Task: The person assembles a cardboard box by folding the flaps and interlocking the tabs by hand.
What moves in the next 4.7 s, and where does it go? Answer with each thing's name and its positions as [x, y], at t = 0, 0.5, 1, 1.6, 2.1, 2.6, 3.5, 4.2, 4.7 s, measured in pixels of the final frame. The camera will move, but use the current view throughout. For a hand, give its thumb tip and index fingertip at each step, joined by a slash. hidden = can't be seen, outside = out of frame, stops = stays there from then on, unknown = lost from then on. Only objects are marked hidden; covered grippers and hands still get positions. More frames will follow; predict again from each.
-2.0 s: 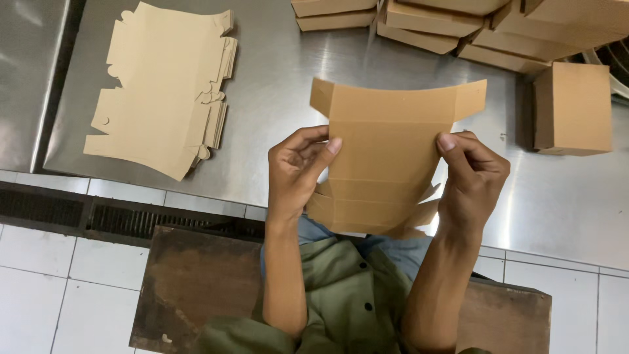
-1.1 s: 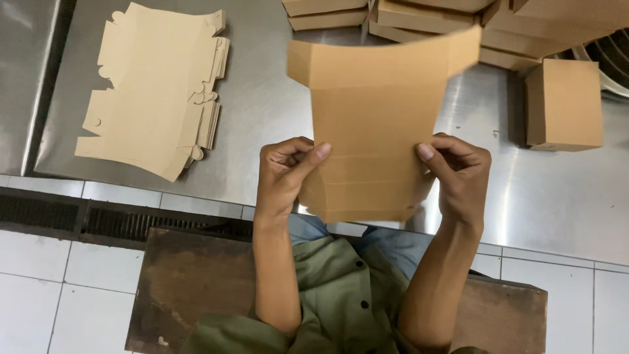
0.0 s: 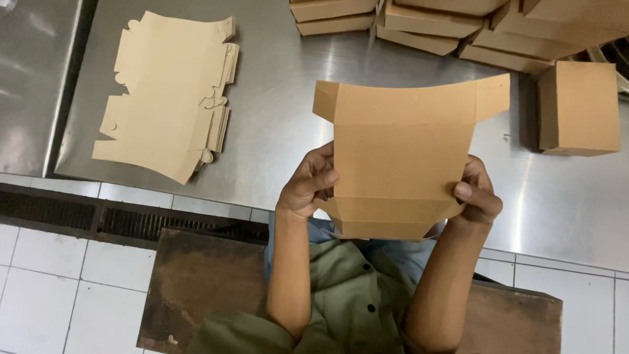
die-cut cardboard box blank: [398, 169] [375, 147] [375, 163] [380, 165] [381, 171] [386, 169] [385, 161] [380, 148] [392, 143]
left hand: [340, 177]/[353, 149] [328, 132]/[323, 114] [336, 135]/[331, 123] [334, 136]/[332, 134] [335, 136]/[336, 138] [345, 138]/[347, 138] [334, 134]/[330, 127] [334, 137]/[333, 137] [344, 151]/[344, 150]
right hand: [455, 192]/[445, 164] [421, 128]/[432, 114] [418, 145]/[426, 131] [437, 133]/[431, 133] [439, 137]/[436, 138] [453, 132]/[447, 137] [445, 137]/[437, 146] [433, 143]/[437, 173] [446, 136]/[448, 166]

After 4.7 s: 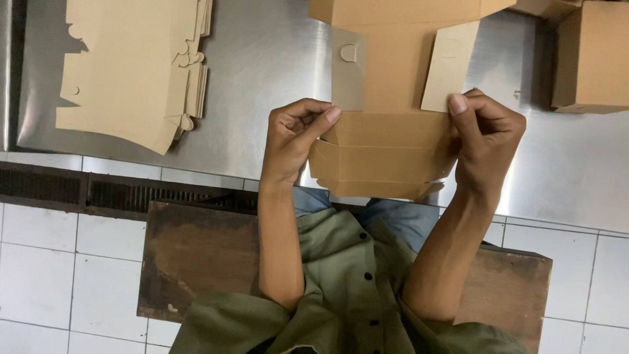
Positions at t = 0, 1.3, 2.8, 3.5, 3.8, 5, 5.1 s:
die-cut cardboard box blank: [391, 103] [393, 97] [440, 80] [379, 91] [389, 101] stops
left hand: [337, 114]/[337, 113] [309, 87]/[312, 96] [399, 171]/[361, 67] [337, 162]/[337, 156] [298, 169]/[323, 136] [325, 118]/[334, 120] [324, 116]/[333, 116]
right hand: [453, 93]/[453, 129] [480, 93]/[483, 123] [483, 106]/[455, 132] [516, 115]/[494, 98] [464, 146]/[443, 134] [452, 118]/[446, 115] [446, 118]/[443, 114]

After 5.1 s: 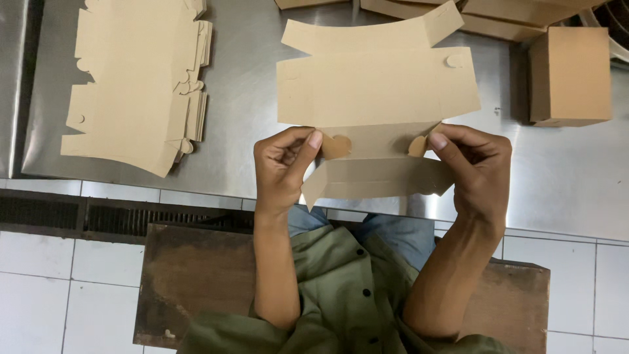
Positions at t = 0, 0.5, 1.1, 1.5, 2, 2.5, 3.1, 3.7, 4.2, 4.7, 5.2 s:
die-cut cardboard box blank: [375, 118] [377, 119] [375, 111] [370, 111] [378, 105] [373, 103] [383, 87] [373, 89] [380, 95] [376, 106] [346, 100]
left hand: [317, 137]/[326, 136] [327, 138]/[330, 137] [333, 145]/[328, 151] [328, 145]/[317, 161] [316, 144]/[323, 133] [325, 139]/[323, 137] [346, 148]/[319, 108] [310, 124]/[318, 128] [298, 115]/[288, 115] [313, 122]/[305, 114] [323, 137]/[318, 141]
right hand: [431, 136]/[428, 132] [441, 128]/[434, 134] [427, 133]/[430, 135] [439, 140]/[430, 126] [434, 121]/[435, 122] [430, 126]/[432, 127] [426, 118]/[429, 124] [437, 114]/[431, 124] [442, 126]/[431, 136] [426, 137]/[447, 170] [424, 105]/[448, 88]

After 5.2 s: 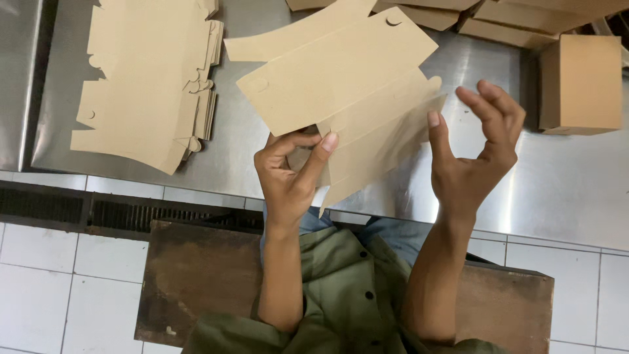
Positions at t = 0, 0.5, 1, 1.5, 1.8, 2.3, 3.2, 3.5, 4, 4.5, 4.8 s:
die-cut cardboard box blank: [356, 103] [363, 105] [367, 111] [377, 116] [377, 115] [369, 115] [367, 118] [366, 116] [371, 120] [378, 125] [378, 129]
left hand: [332, 140]/[326, 144] [348, 155]/[341, 158] [361, 164]/[351, 161] [342, 153]/[335, 153] [341, 150]/[334, 150] [314, 136]/[312, 140] [326, 146]/[318, 145] [324, 143]/[315, 133] [327, 152]/[309, 130] [332, 152]/[319, 135] [336, 153]/[320, 140]
right hand: [434, 110]/[458, 94] [421, 118]/[439, 89] [415, 124]/[418, 96] [439, 127]/[434, 130] [439, 129]/[442, 127] [429, 132]/[432, 135] [422, 136]/[429, 136] [422, 142]/[424, 143] [422, 148]/[428, 147] [423, 150]/[434, 158] [432, 140]/[435, 147]

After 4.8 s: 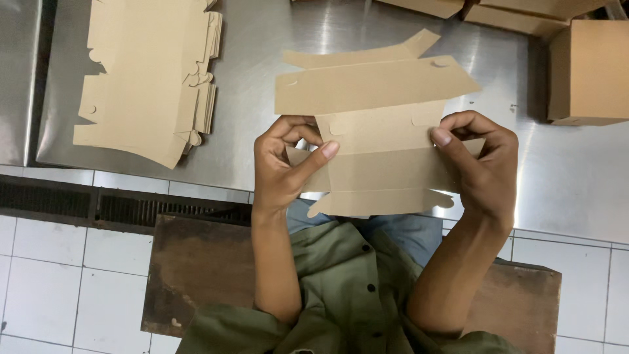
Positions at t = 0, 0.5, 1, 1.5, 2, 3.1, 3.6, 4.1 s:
die-cut cardboard box blank: [378, 120] [378, 115] [385, 116] [382, 117] [383, 120] [383, 118] [378, 138] [385, 146]
left hand: [335, 145]/[319, 131] [335, 148]/[323, 138] [341, 150]/[336, 137] [334, 143]/[327, 154] [336, 142]/[326, 152] [334, 126]/[326, 121] [331, 124]/[301, 102] [350, 131]/[318, 92]
right hand: [435, 130]/[438, 138] [436, 130]/[438, 141] [440, 127]/[445, 135] [439, 130]/[443, 136] [441, 130]/[444, 136] [435, 120]/[443, 120] [444, 125]/[450, 119] [441, 124]/[444, 104]

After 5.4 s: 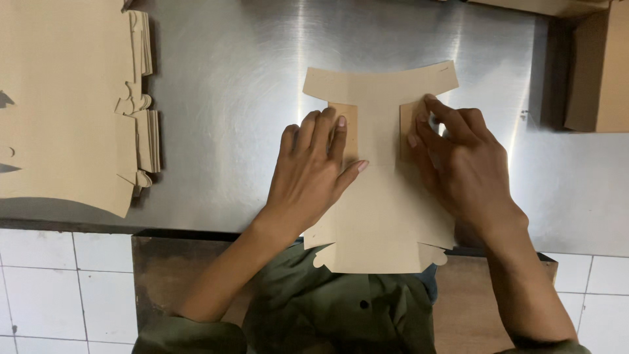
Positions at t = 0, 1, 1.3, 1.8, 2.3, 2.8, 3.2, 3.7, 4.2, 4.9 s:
die-cut cardboard box blank: [378, 172] [379, 160] [370, 162] [370, 212] [374, 202] [387, 196] [391, 201] [387, 199] [388, 205] [383, 195]
left hand: [365, 161]/[339, 120] [307, 142]/[304, 110] [319, 180]/[341, 161] [366, 201]/[391, 155] [393, 199]/[406, 170] [430, 206]/[386, 159] [422, 202]/[389, 159] [410, 198]/[389, 158] [437, 214]/[394, 159] [411, 196]/[395, 149]
right hand: [416, 136]/[419, 121] [466, 200]/[472, 191] [445, 199]/[466, 189] [416, 185]/[410, 178] [422, 188]/[422, 155] [491, 234]/[490, 218] [464, 235]/[473, 215] [472, 222]/[487, 206] [436, 233]/[436, 214] [415, 236]/[420, 203]

